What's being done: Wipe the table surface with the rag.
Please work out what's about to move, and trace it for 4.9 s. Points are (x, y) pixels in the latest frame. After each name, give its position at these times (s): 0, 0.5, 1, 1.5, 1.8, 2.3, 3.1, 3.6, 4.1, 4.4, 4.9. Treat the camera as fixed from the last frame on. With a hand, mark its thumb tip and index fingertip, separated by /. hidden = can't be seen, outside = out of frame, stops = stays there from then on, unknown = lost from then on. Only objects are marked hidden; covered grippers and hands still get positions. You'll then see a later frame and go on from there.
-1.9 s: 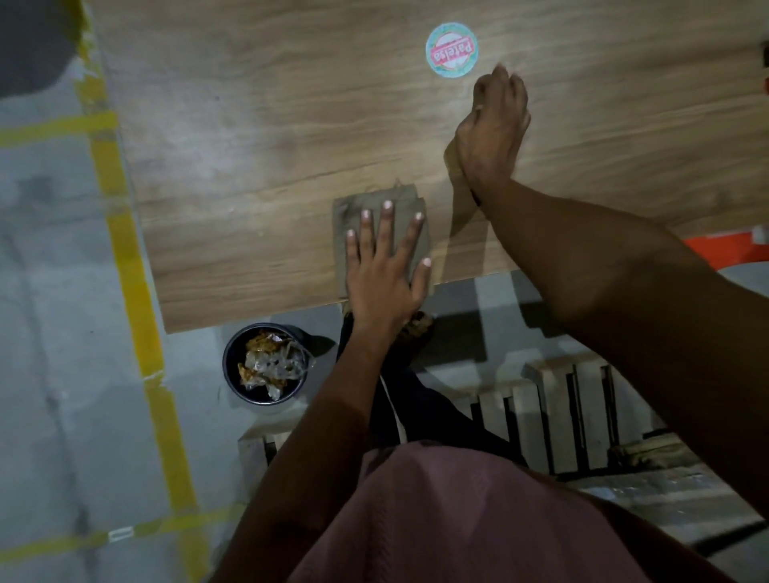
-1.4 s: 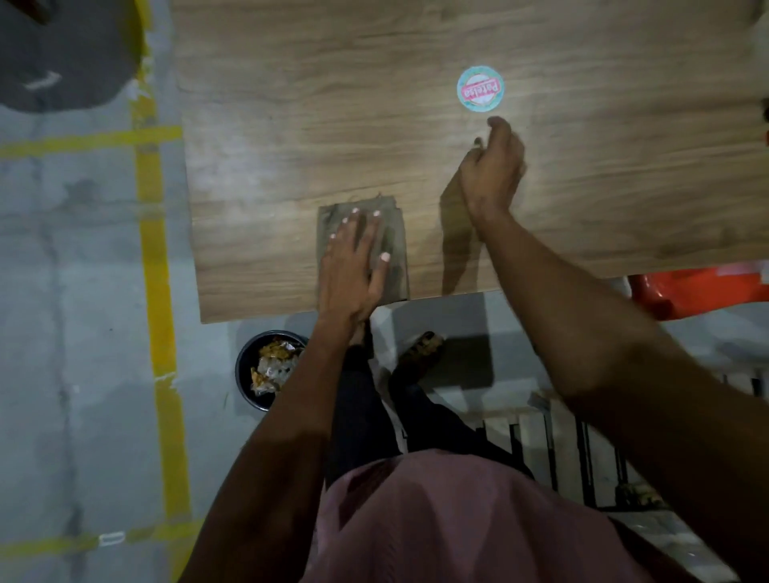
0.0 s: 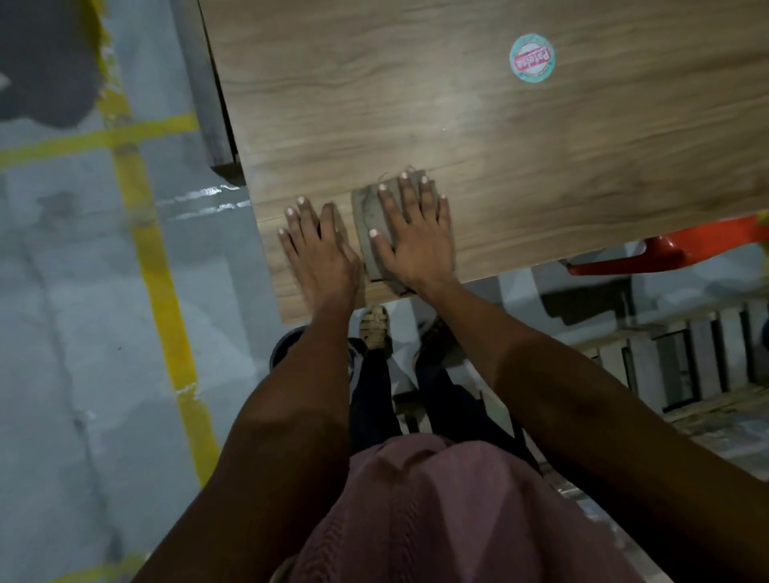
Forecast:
folded grey-green rag: (396, 228) (383, 192) (385, 154) (375, 137) (388, 123) (380, 113) (363, 54) (358, 26) outside outside outside
left hand: (331, 237)/(323, 208) (336, 237)/(323, 199) (338, 241)/(322, 199) (334, 238)/(321, 201) (331, 209)/(314, 171) (310, 152)/(291, 113) (309, 152)/(287, 110) (309, 151)/(288, 111) (308, 153)/(287, 119) (314, 102)/(282, 82) (307, 96)/(279, 77)
right hand: (378, 230)/(390, 186) (365, 195)/(374, 150) (363, 153)/(377, 111) (347, 136)/(363, 94) (363, 119)/(382, 78) (353, 109)/(375, 69) (341, 43)/(368, 9) (340, 15)/outside outside outside outside

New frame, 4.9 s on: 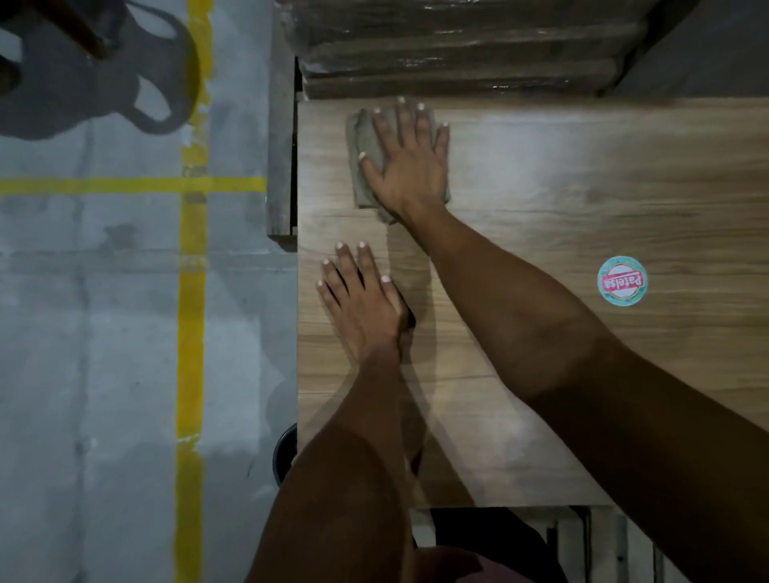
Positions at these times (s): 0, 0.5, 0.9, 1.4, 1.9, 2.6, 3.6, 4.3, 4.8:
folded grey-green rag: (396, 161) (410, 164) (388, 189) (392, 194) (389, 192) (332, 159) (320, 182) (350, 237) (357, 247)
left hand: (379, 279)/(355, 248) (377, 282)/(355, 248) (376, 281)/(353, 250) (385, 277)/(353, 251) (437, 192)/(418, 153) (371, 150)/(356, 119) (355, 175)/(338, 141) (390, 235)/(376, 202) (397, 250)/(386, 215)
right hand: (370, 155)/(387, 113) (383, 157)/(404, 116) (364, 178)/(384, 138) (469, 227)/(489, 195) stops

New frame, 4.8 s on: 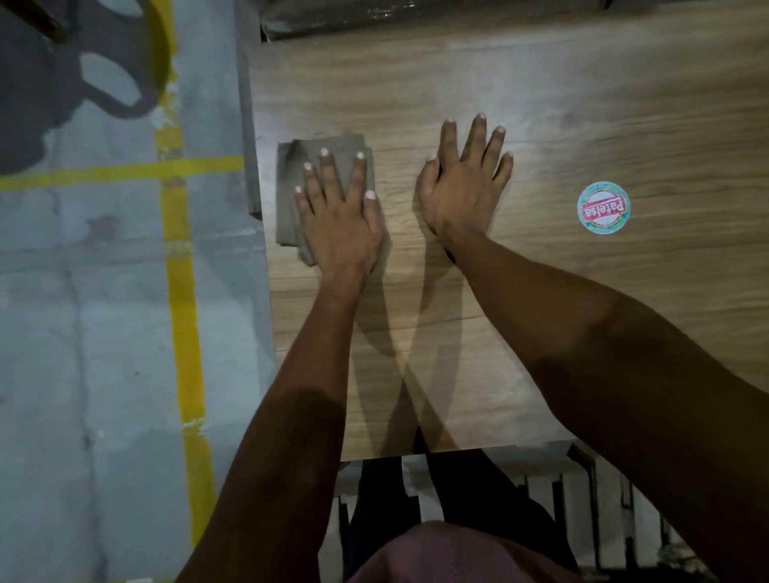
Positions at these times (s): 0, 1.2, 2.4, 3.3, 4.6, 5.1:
folded grey-green rag: (324, 195) (324, 319) (324, 401) (380, 407) (342, 413) (421, 405)
left hand: (366, 194)/(352, 157) (362, 318)/(351, 279) (365, 401)/(348, 360) (278, 406)/(267, 387) (266, 401)/(294, 425) (300, 401)/(290, 368)
right hand: (438, 163)/(457, 125) (440, 170)/(440, 165) (432, 319)/(450, 287) (396, 433)/(394, 383) (296, 431)/(295, 387) (377, 423)/(376, 381)

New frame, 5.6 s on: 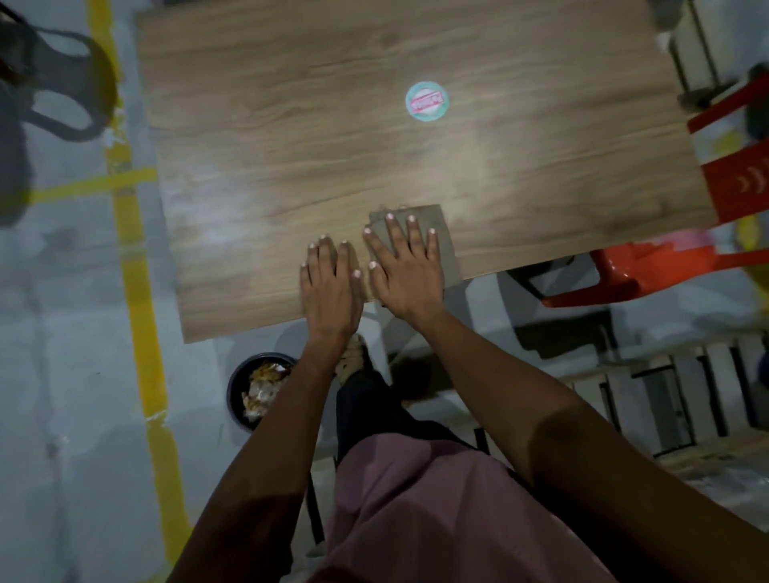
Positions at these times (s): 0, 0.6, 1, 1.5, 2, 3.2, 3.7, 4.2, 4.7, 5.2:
folded grey-green rag: (415, 249) (615, 207) (700, 182) (502, 165) (281, 224) (358, 192) (469, 166) (528, 145) (578, 135) (665, 108)
left hand: (351, 272)/(340, 247) (493, 208)/(481, 175) (571, 193)/(556, 164) (457, 142)/(491, 160) (268, 207)/(260, 204) (367, 199)/(348, 173) (476, 179)/(457, 148) (507, 150)/(504, 128) (549, 141)/(535, 117) (555, 141)/(539, 119)
right hand: (377, 265)/(375, 231) (564, 207)/(581, 174) (673, 165)/(681, 141) (513, 151)/(495, 135) (330, 187)/(329, 173) (392, 179)/(389, 167) (527, 153)/(521, 137) (544, 140)/(552, 118) (582, 136)/(598, 104) (669, 101)/(692, 80)

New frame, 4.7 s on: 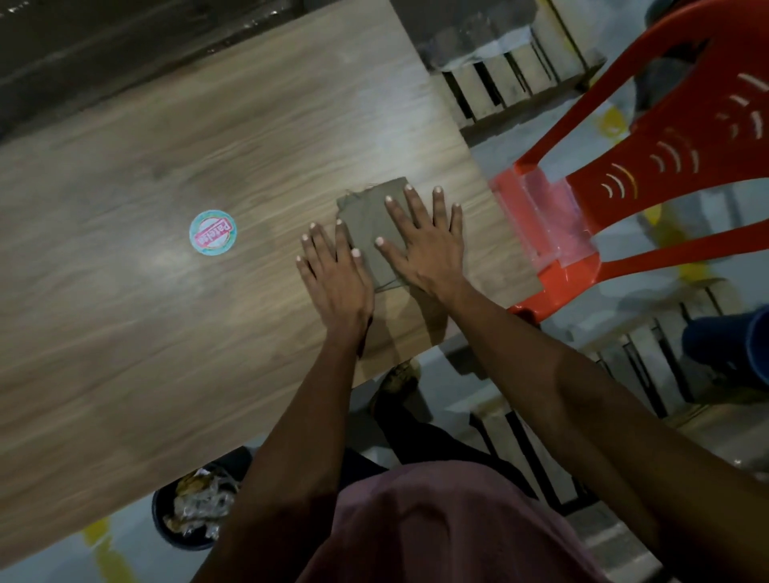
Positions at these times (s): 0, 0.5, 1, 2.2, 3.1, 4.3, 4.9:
folded grey-green rag: (381, 234) (462, 187) (355, 211) outside (70, 312) (402, 138) (342, 92)
left hand: (349, 251)/(333, 225) (358, 247)/(340, 222) (301, 232)/(327, 239) outside (60, 388)/(36, 390) (303, 211)/(259, 207) (296, 219)/(275, 205)
right hand: (381, 238)/(394, 197) (459, 184)/(481, 153) (365, 216)/(387, 175) outside (36, 339)/(38, 290) (382, 148)/(383, 113) (339, 67)/(338, 75)

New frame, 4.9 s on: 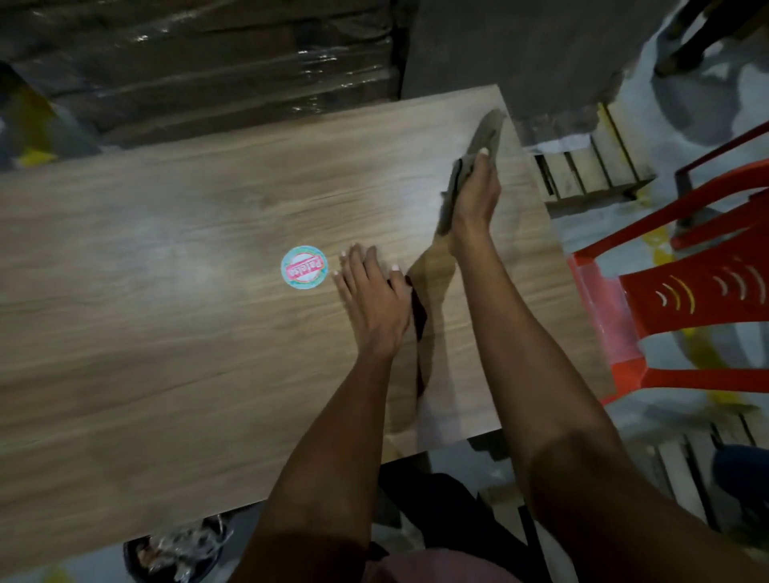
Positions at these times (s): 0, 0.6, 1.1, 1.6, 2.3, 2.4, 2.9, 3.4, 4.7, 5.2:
folded grey-green rag: (470, 171) (118, 199) (40, 250) (132, 226) (327, 189) (360, 183) (506, 156) (475, 124) (41, 201) (147, 185)
left hand: (391, 272)/(371, 253) (93, 354)/(73, 334) (86, 350)/(44, 323) (76, 344)/(65, 326) (317, 273)/(299, 258) (338, 263)/(320, 249) (365, 250)/(333, 234) (364, 249)/(335, 234) (71, 321)/(49, 296) (90, 314)/(71, 297)
right hand: (479, 151)/(467, 155) (99, 177)/(115, 191) outside/(12, 235) (100, 239)/(106, 209) (305, 200)/(305, 172) (337, 191)/(337, 165) (486, 156)/(493, 131) (494, 120)/(477, 114) (1, 220)/(11, 189) (111, 197)/(119, 166)

